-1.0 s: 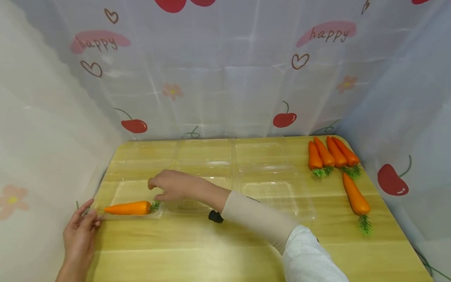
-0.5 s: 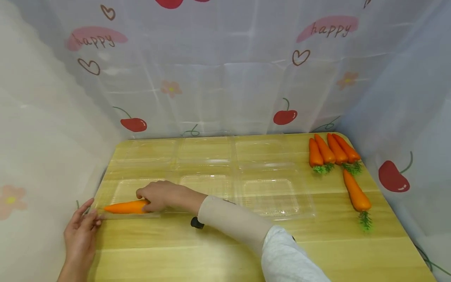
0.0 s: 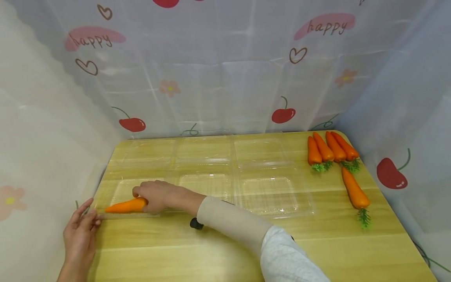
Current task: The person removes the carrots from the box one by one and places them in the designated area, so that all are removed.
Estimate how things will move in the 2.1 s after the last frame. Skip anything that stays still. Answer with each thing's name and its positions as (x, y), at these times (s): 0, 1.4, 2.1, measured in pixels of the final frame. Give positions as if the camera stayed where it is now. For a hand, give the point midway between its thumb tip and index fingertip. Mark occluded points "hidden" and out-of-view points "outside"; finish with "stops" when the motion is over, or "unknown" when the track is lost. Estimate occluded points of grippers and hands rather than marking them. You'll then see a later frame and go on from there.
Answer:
orange toy carrot with green leaves: (130, 206) (236, 156) (346, 177)
right hand: (141, 205) (247, 159) (359, 188)

